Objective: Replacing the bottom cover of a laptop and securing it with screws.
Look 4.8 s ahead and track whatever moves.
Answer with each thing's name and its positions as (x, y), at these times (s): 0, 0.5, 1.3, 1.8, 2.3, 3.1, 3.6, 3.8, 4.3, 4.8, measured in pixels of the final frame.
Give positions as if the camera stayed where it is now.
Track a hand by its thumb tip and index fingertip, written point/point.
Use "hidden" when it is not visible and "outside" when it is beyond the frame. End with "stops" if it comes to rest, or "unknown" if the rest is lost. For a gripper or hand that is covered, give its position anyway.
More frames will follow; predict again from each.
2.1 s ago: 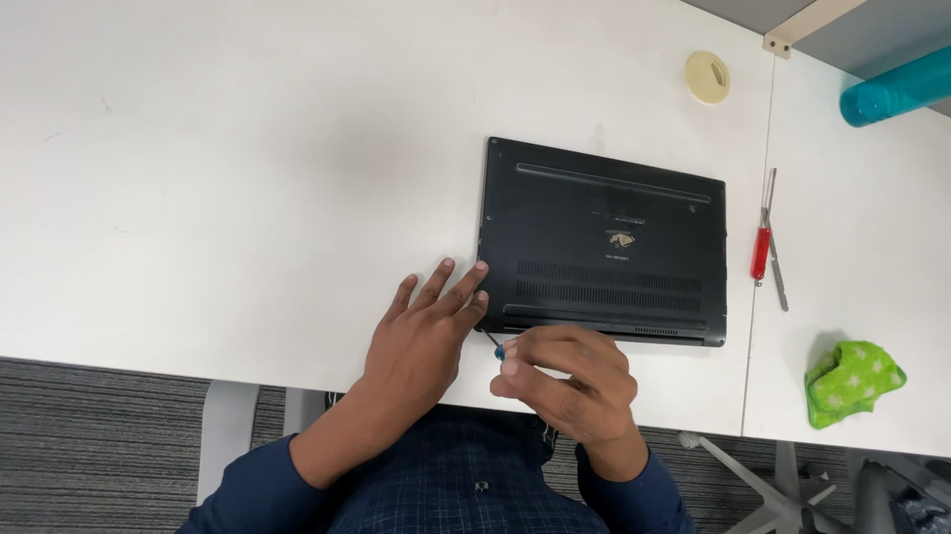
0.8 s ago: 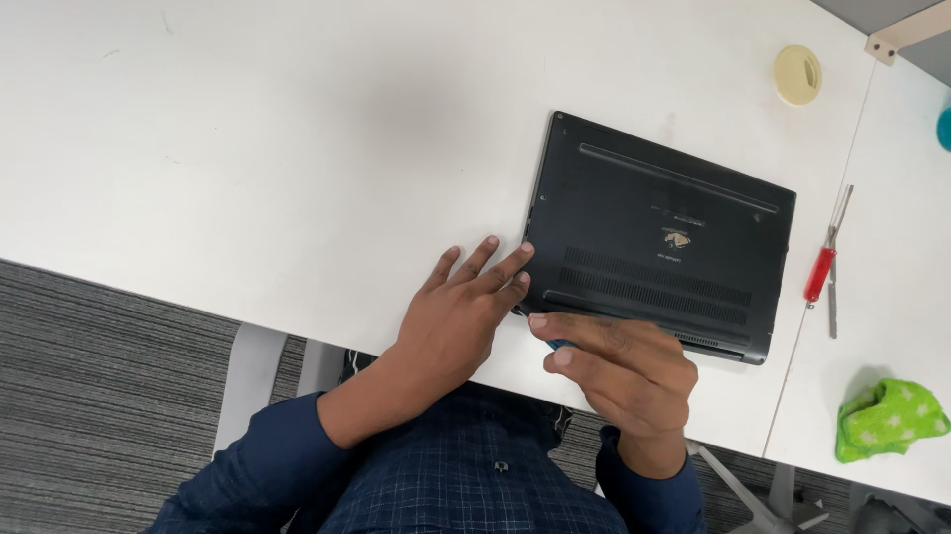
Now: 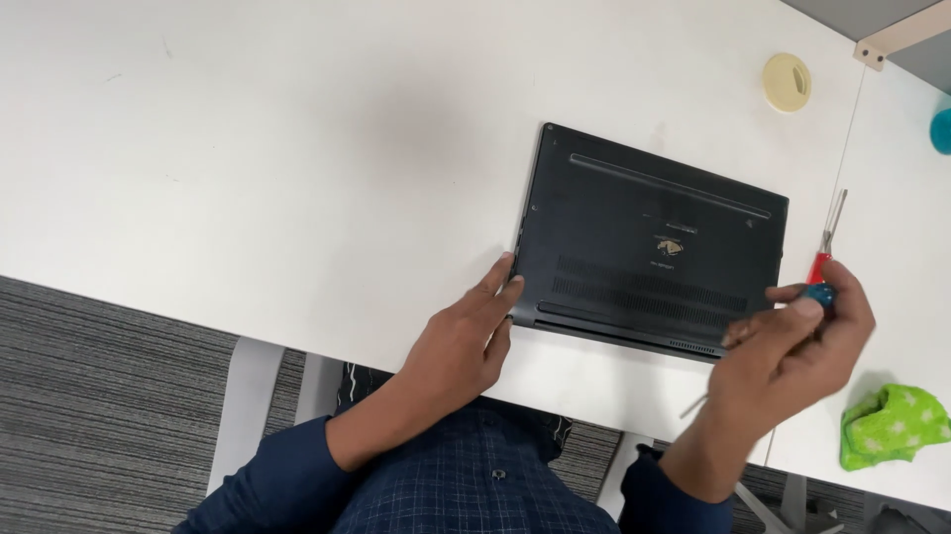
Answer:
black laptop: (649, 245) (646, 259) (631, 275) (598, 202) stops
blue-handled screwdriver: (791, 317) (763, 353) (728, 407) (708, 297) (696, 376) (644, 361) (643, 363) (644, 363) (639, 369) (638, 370)
left hand: (504, 323)/(519, 285) (515, 369)/(515, 324) (501, 264)/(479, 222) (499, 326)/(464, 326) (498, 313)/(475, 271) (526, 342)/(555, 340) stops
right hand: (831, 312)/(845, 286) (740, 283)/(791, 291) (681, 345)/(733, 325) (667, 244)/(705, 203) (673, 320)/(707, 298) (677, 369)/(699, 344) (676, 372)/(696, 346) (679, 372)/(696, 349) (671, 381)/(688, 357) (670, 381)/(690, 356)

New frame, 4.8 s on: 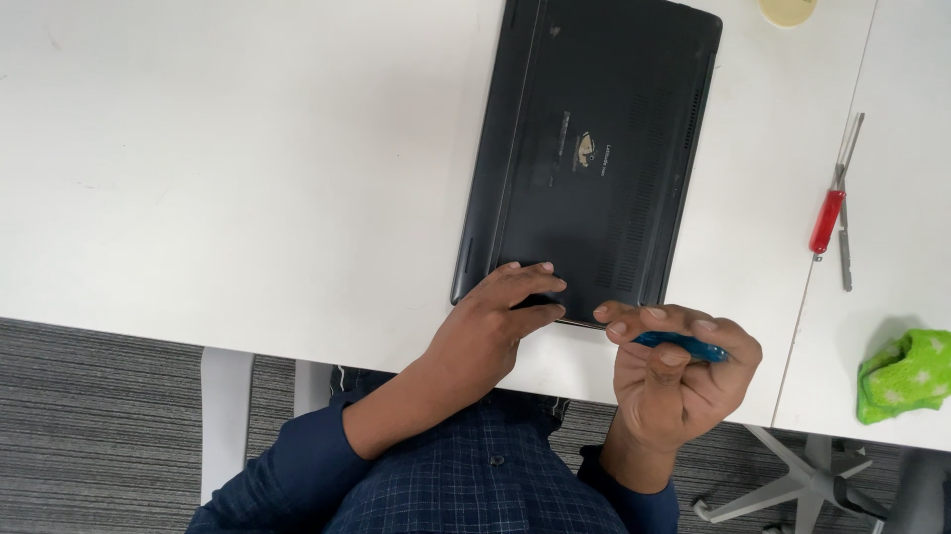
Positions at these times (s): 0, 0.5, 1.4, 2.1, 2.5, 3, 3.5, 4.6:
blue-handled screwdriver: (643, 338) (614, 344) (604, 337) (592, 329) (604, 328) (613, 323) (614, 325) (588, 336)
left hand: (522, 313)/(561, 309) (534, 303)/(562, 288) (558, 316)/(584, 320) (565, 318)/(585, 326) (579, 337)/(597, 301) (588, 319)/(621, 310) (604, 354)/(628, 301) (542, 298)/(556, 294)
right hand: (679, 348)/(700, 320) (608, 340)/(645, 331) (634, 336)/(659, 307) (626, 348)/(625, 339) (608, 332)/(655, 319) (619, 326)/(635, 294) (615, 326)/(670, 329) (600, 362)/(612, 337)

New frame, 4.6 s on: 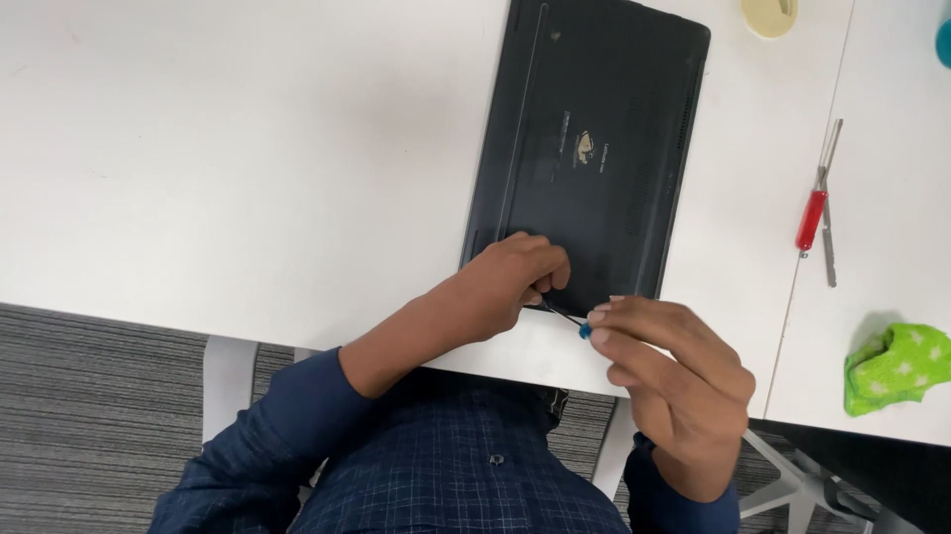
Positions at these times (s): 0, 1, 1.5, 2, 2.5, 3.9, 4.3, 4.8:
blue-handled screwdriver: (585, 329) (584, 316) (602, 335) (603, 336) (606, 338) (597, 334) (613, 332) (612, 326)
left hand: (539, 293)/(553, 289) (566, 321)/(559, 316) (564, 322)/(561, 316) (557, 338)/(567, 312) (565, 321)/(568, 319) (521, 252)/(546, 251) (487, 257)/(513, 252) (453, 296)/(465, 272)
right hand: (598, 354)/(610, 330) (629, 352)/(617, 331) (578, 356)/(632, 329) (614, 354)/(654, 337) (603, 372)/(654, 334) (601, 362)/(619, 346) (606, 329)/(643, 312) (654, 326)/(696, 312)

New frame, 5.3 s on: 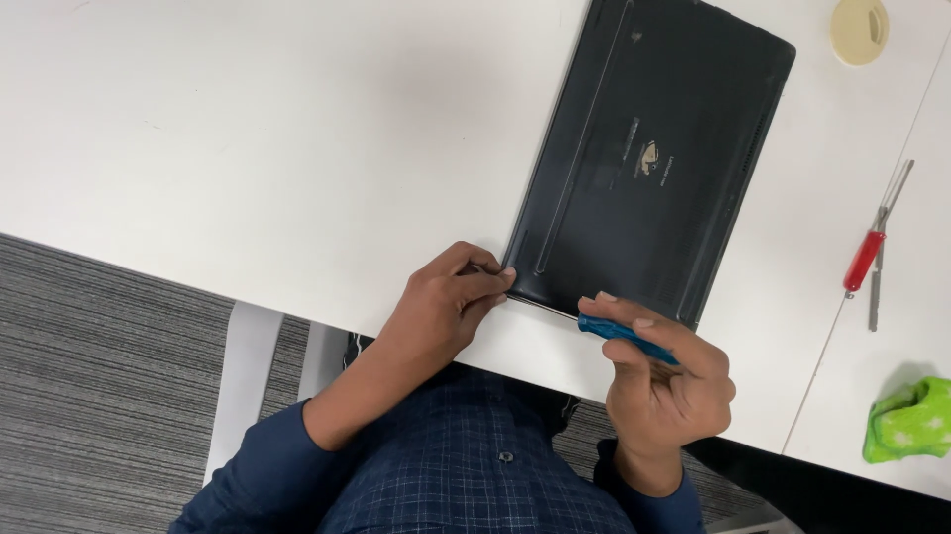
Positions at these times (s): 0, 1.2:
blue-handled screwdriver: (600, 326) (581, 341)
right hand: (615, 334)/(647, 316) (600, 367)/(626, 354)

